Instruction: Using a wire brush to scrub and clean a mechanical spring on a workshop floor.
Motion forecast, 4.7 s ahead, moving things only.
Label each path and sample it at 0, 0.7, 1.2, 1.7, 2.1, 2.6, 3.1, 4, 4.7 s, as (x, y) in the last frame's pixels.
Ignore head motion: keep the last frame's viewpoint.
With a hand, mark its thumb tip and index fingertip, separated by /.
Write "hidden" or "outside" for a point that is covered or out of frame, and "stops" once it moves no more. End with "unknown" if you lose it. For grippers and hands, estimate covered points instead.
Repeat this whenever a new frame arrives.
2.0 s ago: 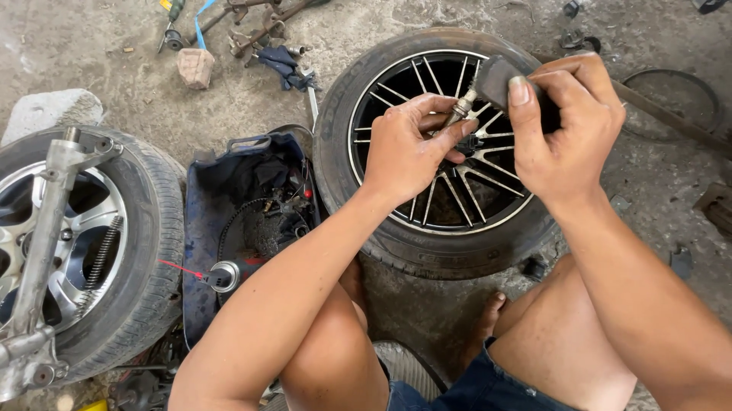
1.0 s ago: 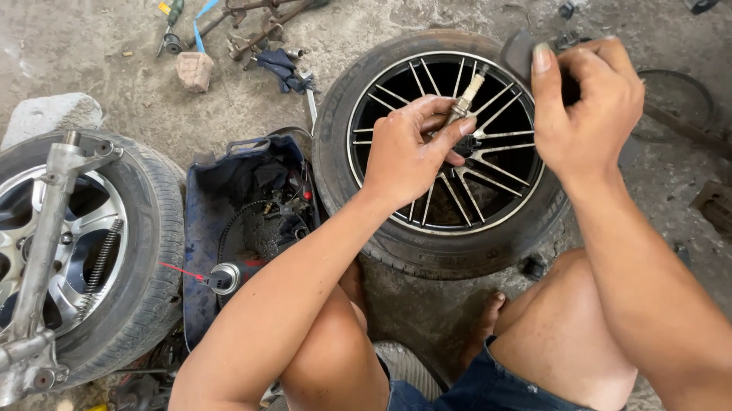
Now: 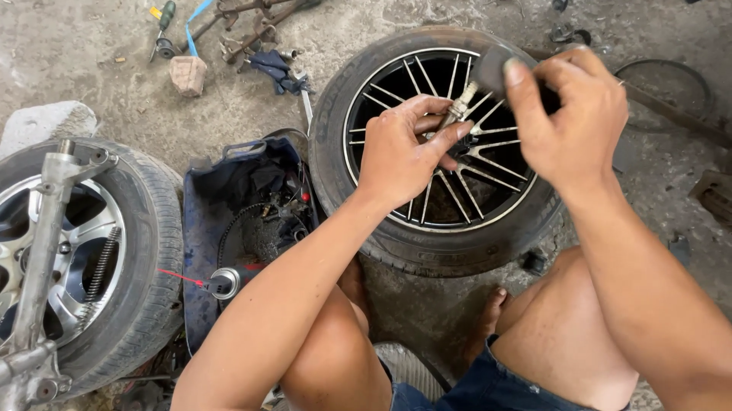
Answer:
spark plug: (460, 106) (457, 95) (472, 108) (472, 124) (464, 125) (442, 115) (440, 102) (472, 117) (475, 111)
dark-handled wire brush: (532, 91) (540, 111) (535, 104) (541, 105) (529, 107) (490, 112) (521, 80) (537, 97) (546, 94)
left hand: (470, 127)/(461, 110) (464, 111)/(462, 112) (477, 124)/(473, 124) (480, 145)/(468, 121) (465, 148)/(464, 158) (452, 126)/(458, 129) (444, 121)/(450, 122) (470, 131)/(468, 129) (482, 129)/(466, 108)
right hand: (513, 67)/(527, 87) (583, 49)/(492, 103) (489, 90)/(499, 90) (485, 102)/(495, 103) (473, 106)/(485, 104) (471, 105)/(480, 100) (498, 65)/(513, 62) (482, 98)/(490, 97) (494, 92)/(500, 91)

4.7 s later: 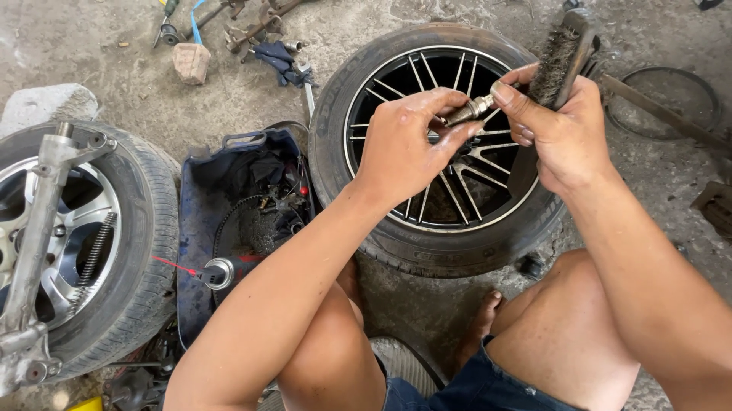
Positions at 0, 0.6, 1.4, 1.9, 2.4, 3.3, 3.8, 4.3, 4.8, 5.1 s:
spark plug: (477, 107) (468, 114) (465, 113) (470, 109) (470, 115) (447, 105) (443, 93) (451, 91) (468, 105) (465, 103)
dark-handled wire brush: (550, 94) (541, 99) (535, 101) (543, 99) (547, 103) (504, 109) (544, 86) (530, 97) (550, 92) (560, 87)
left hand: (482, 126)/(468, 104) (468, 129)/(453, 115) (452, 109)/(441, 147) (470, 122)/(452, 107) (457, 107)/(456, 143) (455, 118)/(452, 108) (451, 110)/(444, 99) (447, 106)/(459, 110) (468, 123)/(468, 116) (469, 118)/(465, 118)
right hand: (497, 89)/(503, 88) (483, 98)/(491, 95) (477, 103)/(486, 103) (491, 94)/(495, 98) (485, 102)/(496, 99) (485, 100)/(504, 65) (513, 72)/(544, 54) (502, 89)/(526, 71) (519, 87)/(543, 77) (533, 76)/(558, 66)

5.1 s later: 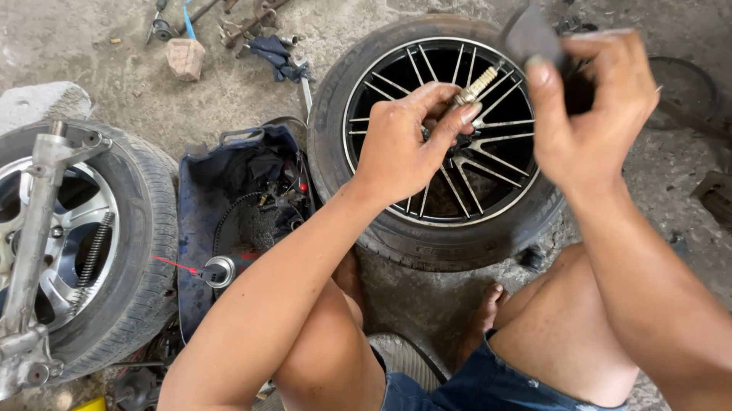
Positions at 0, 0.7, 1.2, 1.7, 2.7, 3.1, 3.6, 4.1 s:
spark plug: (470, 94) (464, 97) (459, 112) (471, 123) (460, 102) (454, 95) (442, 101) (443, 97)
dark-handled wire brush: (566, 75) (548, 98) (528, 110) (528, 112) (531, 100) (528, 92) (514, 104) (532, 91)
left hand: (475, 109)/(470, 109) (470, 113)/(462, 106) (467, 128)/(452, 110) (479, 145)/(469, 121) (473, 121)/(461, 96) (468, 112)/(441, 90) (459, 118)/(425, 83) (457, 114)/(415, 81)
right hand: (539, 65)/(564, 54) (572, 41)/(537, 67) (484, 92)/(496, 91) (485, 104)/(491, 100) (503, 97)/(522, 55) (493, 83)/(517, 52) (485, 102)/(509, 71) (499, 81)/(522, 53)

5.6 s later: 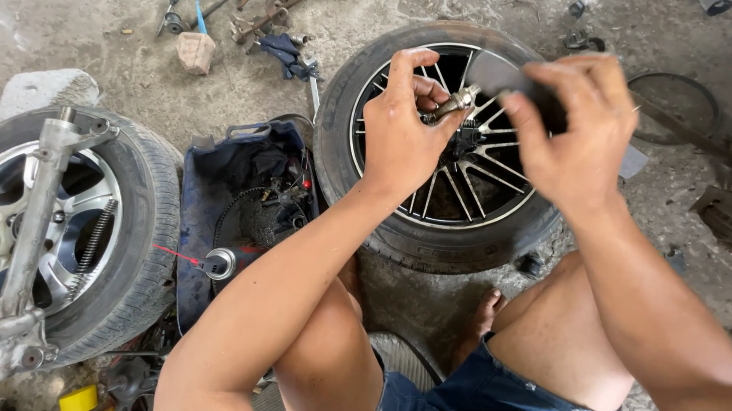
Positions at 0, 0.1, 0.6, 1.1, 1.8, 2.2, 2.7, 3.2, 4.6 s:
spark plug: (461, 100) (464, 96) (475, 114) (477, 116) (461, 103) (457, 94) (470, 96) (465, 102) (476, 89)
dark-handled wire brush: (535, 100) (566, 81) (538, 112) (534, 112) (529, 113) (534, 102) (552, 100) (539, 110) (544, 121)
left hand: (468, 111)/(437, 65) (471, 112)/(437, 64) (479, 130)/(467, 71) (469, 138)/(471, 148) (456, 117)/(461, 126) (460, 110)/(457, 106) (472, 114)/(465, 98) (471, 113)/(465, 95) (468, 110)/(458, 89)
right hand: (506, 88)/(531, 68) (543, 65)/(565, 52) (490, 108)/(502, 104) (480, 108)/(487, 100) (482, 101)/(520, 49) (501, 88)/(537, 51) (522, 90)/(555, 52) (505, 94)/(542, 58) (604, 38)/(505, 96)

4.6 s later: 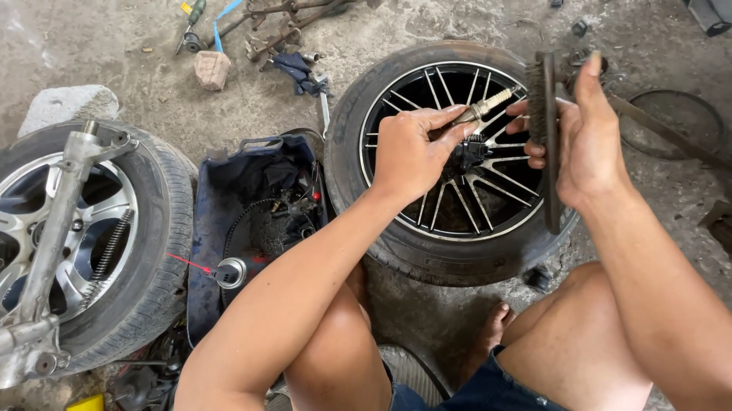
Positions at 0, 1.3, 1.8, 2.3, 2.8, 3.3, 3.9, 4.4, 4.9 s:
spark plug: (483, 107) (473, 116) (479, 123) (483, 106) (476, 106) (465, 98) (471, 99) (485, 102) (467, 103)
dark-handled wire brush: (548, 137) (539, 115) (541, 120) (562, 96) (540, 113) (540, 97) (543, 99) (565, 107) (546, 103)
left hand: (475, 126)/(466, 106) (488, 141)/(477, 116) (487, 139)/(485, 111) (479, 122)/(479, 106) (477, 116)/(479, 93) (455, 105)/(472, 99) (462, 101)/(483, 109) (473, 102)/(498, 97) (455, 106)/(477, 104)
right hand: (603, 62)/(510, 114) (527, 107)/(520, 116) (499, 120)/(525, 83) (533, 92)/(552, 64) (501, 110)/(529, 78) (512, 97)/(536, 79) (517, 93)/(541, 71) (534, 106)/(554, 82) (513, 99)/(544, 75)

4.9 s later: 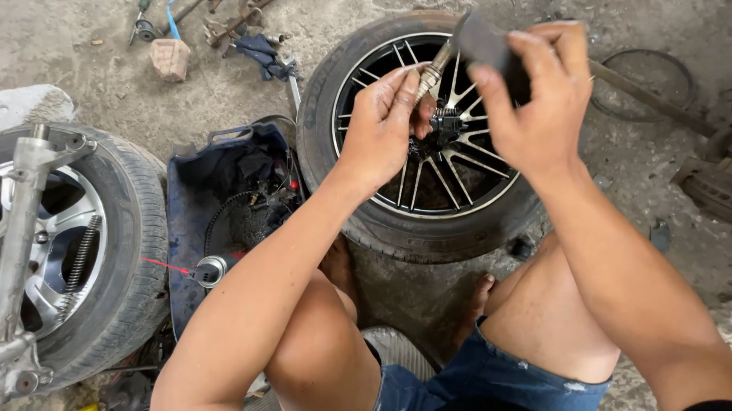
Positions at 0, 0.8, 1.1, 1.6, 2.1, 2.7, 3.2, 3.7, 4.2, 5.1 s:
spark plug: (431, 75) (430, 74) (424, 63) (444, 89) (441, 85) (451, 114) (441, 116) hidden hidden hidden
dark-handled wire brush: (511, 69) (489, 83) (501, 79) (538, 48) (499, 73) (504, 112) (492, 118) (426, 114) (435, 127) (143, 291)
left hand: (419, 79)/(443, 75) (429, 81)/(440, 49) (433, 82)/(412, 41) (451, 109)/(434, 73) (450, 98)/(423, 53) (457, 126)/(456, 115) (424, 99)/(414, 73) (428, 119)/(420, 112) (417, 121)/(405, 117) (28, 312)/(16, 306)
right hand: (477, 66)/(508, 39) (459, 81)/(473, 64) (465, 81)/(494, 43) (512, 38)/(521, 35) (469, 79)/(500, 32) (456, 117)/(466, 108) (454, 113)/(461, 112) (420, 144)/(435, 125) (422, 138)/(438, 122) (118, 322)/(121, 313)

